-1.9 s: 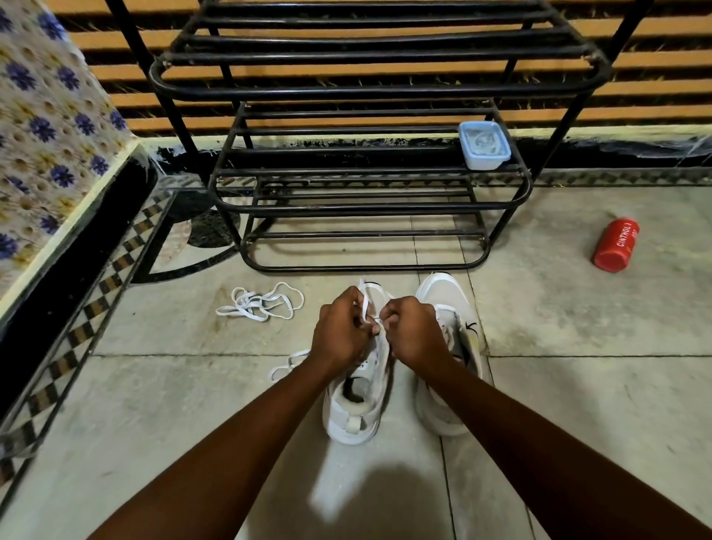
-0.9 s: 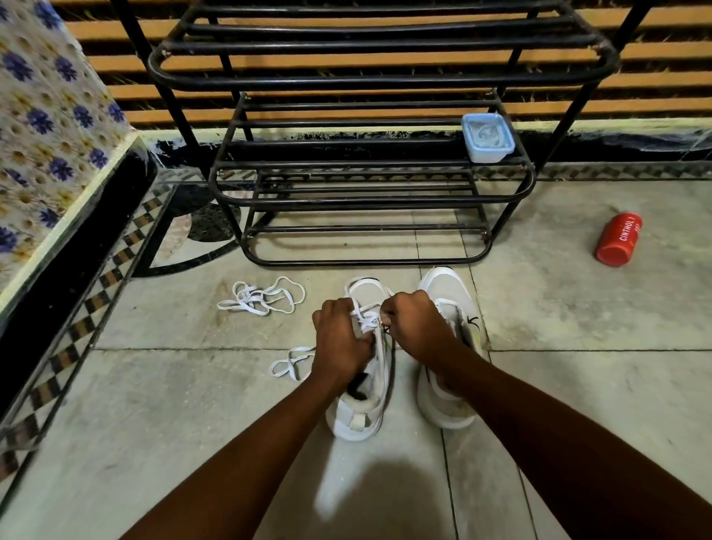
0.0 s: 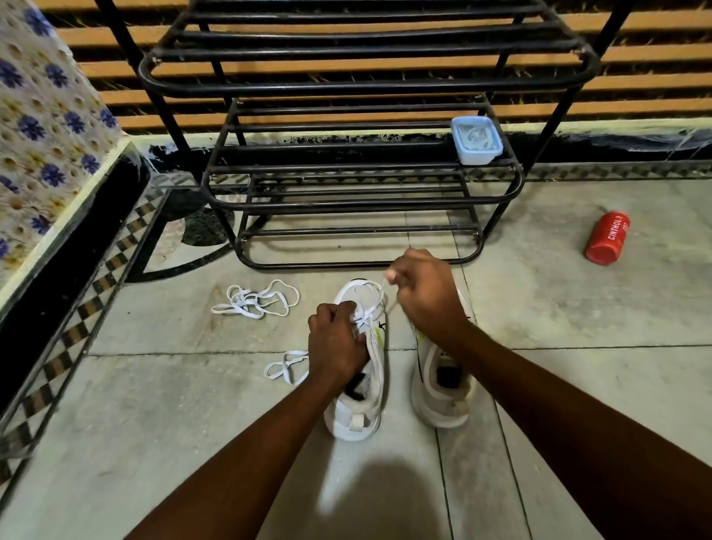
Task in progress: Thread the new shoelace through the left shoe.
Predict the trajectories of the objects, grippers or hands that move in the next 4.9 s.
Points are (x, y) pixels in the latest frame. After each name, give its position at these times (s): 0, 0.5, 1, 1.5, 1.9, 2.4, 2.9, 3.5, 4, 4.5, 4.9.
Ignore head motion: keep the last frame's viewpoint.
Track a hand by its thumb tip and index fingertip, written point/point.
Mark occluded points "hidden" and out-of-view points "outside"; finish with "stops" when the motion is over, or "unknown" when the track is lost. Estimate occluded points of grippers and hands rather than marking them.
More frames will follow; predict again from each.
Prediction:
white flat shoelace: (368, 314) (366, 317) (371, 320) (367, 321) (366, 318) (373, 285) (352, 298) (359, 308) (356, 313) (342, 313) (340, 313)
left hand: (360, 336)/(353, 307) (363, 337)/(351, 308) (361, 336)/(350, 305) (361, 338)/(350, 307) (359, 331)/(352, 310) (375, 277)/(374, 268) (314, 276)/(310, 276) (361, 349)/(340, 311) (342, 339)/(347, 341) (330, 348)/(343, 346) (333, 337)/(346, 335)
right hand: (399, 270)/(393, 280) (397, 313)/(395, 309) (394, 301)/(401, 305) (401, 310)/(414, 305) (391, 302)/(389, 304) (391, 262)/(392, 266) (433, 295)/(436, 311) (392, 301)/(397, 312) (366, 326)/(364, 315) (358, 327)/(353, 320) (356, 329)/(355, 328)

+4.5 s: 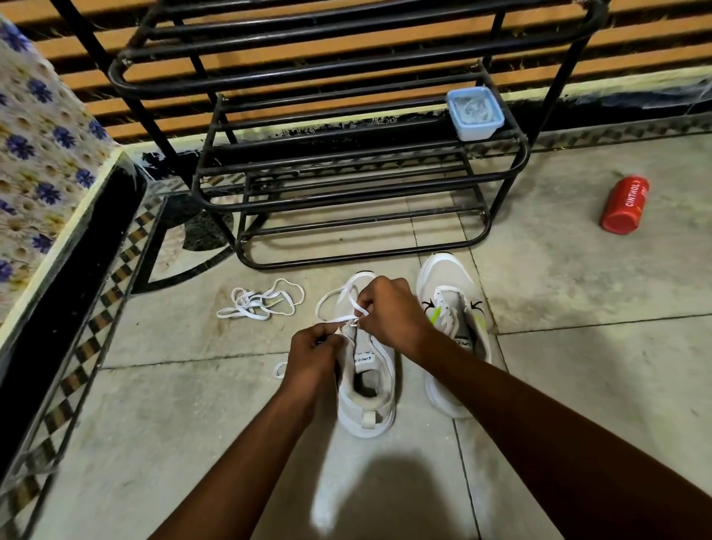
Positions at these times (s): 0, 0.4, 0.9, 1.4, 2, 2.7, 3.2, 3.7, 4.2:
white flat shoelace: (347, 308) (345, 309) (353, 313) (327, 317) (313, 318) (337, 328) (343, 328) (344, 299) (332, 291)
left hand: (338, 345)/(351, 342) (340, 334)/(353, 331) (357, 326)/(351, 328) (267, 295)/(272, 293) (279, 276)/(284, 281) (317, 296)/(323, 316) (324, 340)/(331, 335) (342, 287)/(339, 285) (288, 315)/(294, 313)
right hand: (365, 321)/(360, 315) (363, 324)/(362, 322) (360, 340)/(367, 316) (393, 361)/(383, 337) (391, 365)/(388, 337) (387, 363)/(385, 339) (380, 359)/(384, 333) (351, 317)/(357, 257) (365, 249)/(366, 251)

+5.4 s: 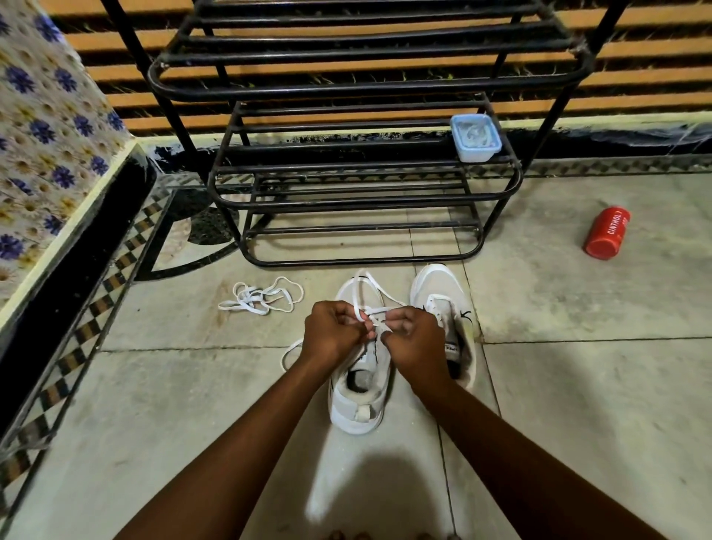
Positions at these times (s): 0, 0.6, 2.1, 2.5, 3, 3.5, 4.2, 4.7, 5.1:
left hand: (369, 328)/(364, 327) (366, 329)/(366, 325) (356, 321)/(360, 307) (367, 322)/(365, 307) (352, 325)/(365, 325) (354, 330)/(366, 329) (360, 334)/(350, 318) (363, 337)/(346, 327) (362, 338)/(348, 326)
right hand: (383, 336)/(385, 321) (389, 339)/(383, 319) (382, 324)/(383, 309) (380, 327)/(387, 311) (386, 332)/(377, 333) (384, 328)/(374, 330) (405, 302)/(394, 296) (403, 297)/(399, 295) (398, 300)/(400, 311)

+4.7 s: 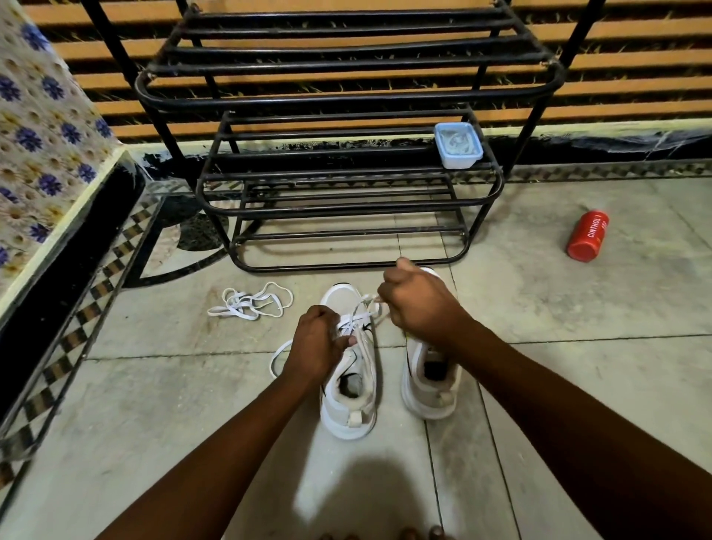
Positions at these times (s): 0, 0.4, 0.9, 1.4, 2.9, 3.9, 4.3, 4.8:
white flat shoelace: (359, 317) (358, 326) (359, 315) (355, 323) (337, 302) (342, 313) stops
left hand: (352, 341)/(336, 332) (351, 342)/(337, 330) (347, 341)/(340, 325) (346, 340)/(342, 324) (300, 284)/(306, 283) (327, 351)/(323, 352) (327, 351)/(329, 344) (330, 350)/(332, 345)
right hand: (390, 301)/(386, 299) (385, 304)/(386, 315) (389, 262)/(382, 282) (383, 315)/(393, 321) (406, 304)/(407, 312) (348, 334)/(350, 329) (343, 333)/(344, 331) (335, 334)/(348, 335)

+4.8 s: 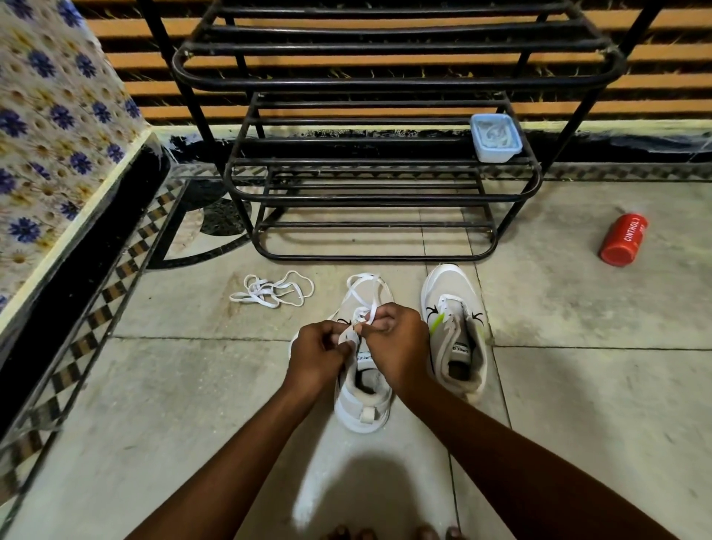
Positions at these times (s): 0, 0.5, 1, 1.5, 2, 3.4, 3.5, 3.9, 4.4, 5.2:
white flat shoelace: (364, 305) (362, 304) (360, 305) (360, 306) (363, 311) (344, 321) (345, 322) (355, 324) (357, 321) (343, 299)
left hand: (352, 343)/(355, 338) (348, 345)/(352, 336) (356, 342)/(359, 333) (355, 340)/(354, 330) (350, 324)/(349, 331) (334, 305)/(335, 318) (335, 308)/(325, 324) (331, 327)/(322, 327) (336, 327)/(332, 333) (300, 303)/(312, 302)
right hand: (359, 328)/(371, 329) (357, 326)/(372, 330) (359, 324)/(364, 321) (364, 328)/(360, 321) (373, 355)/(373, 322) (395, 362)/(389, 334) (394, 362)/(389, 333) (391, 366)/(385, 335) (379, 348)/(380, 323) (369, 268)/(371, 276)

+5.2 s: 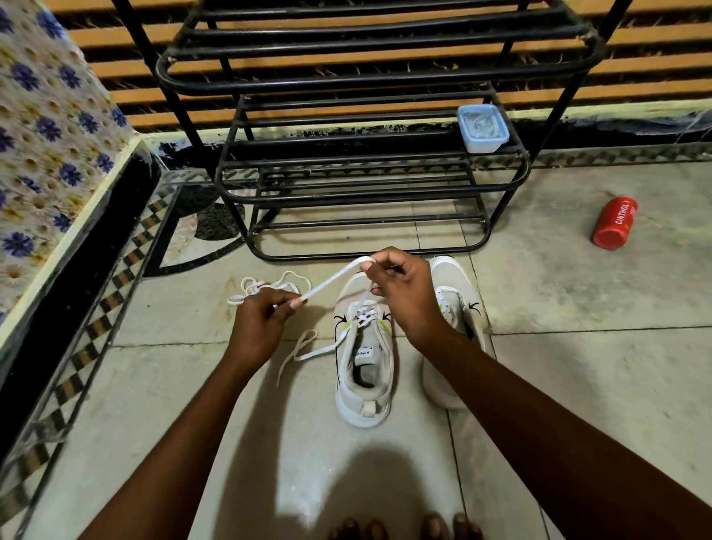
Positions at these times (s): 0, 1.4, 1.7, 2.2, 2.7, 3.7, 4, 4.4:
white flat shoelace: (339, 295) (371, 313) (373, 314) (375, 315) (373, 320) (381, 313) (373, 321) (371, 318)
left hand: (297, 302)/(310, 300) (372, 317)/(366, 327) (377, 326)/(368, 331) (373, 321)/(364, 311) (368, 338)/(369, 320) (374, 336)/(348, 342) (376, 341)/(352, 348) (371, 342)/(352, 349)
right hand: (364, 264)/(367, 271) (388, 334)/(391, 319) (389, 334)/(392, 321) (389, 320)/(381, 320) (391, 324)/(383, 329) (420, 265)/(411, 277) (406, 334)/(405, 332) (404, 305)/(411, 313)

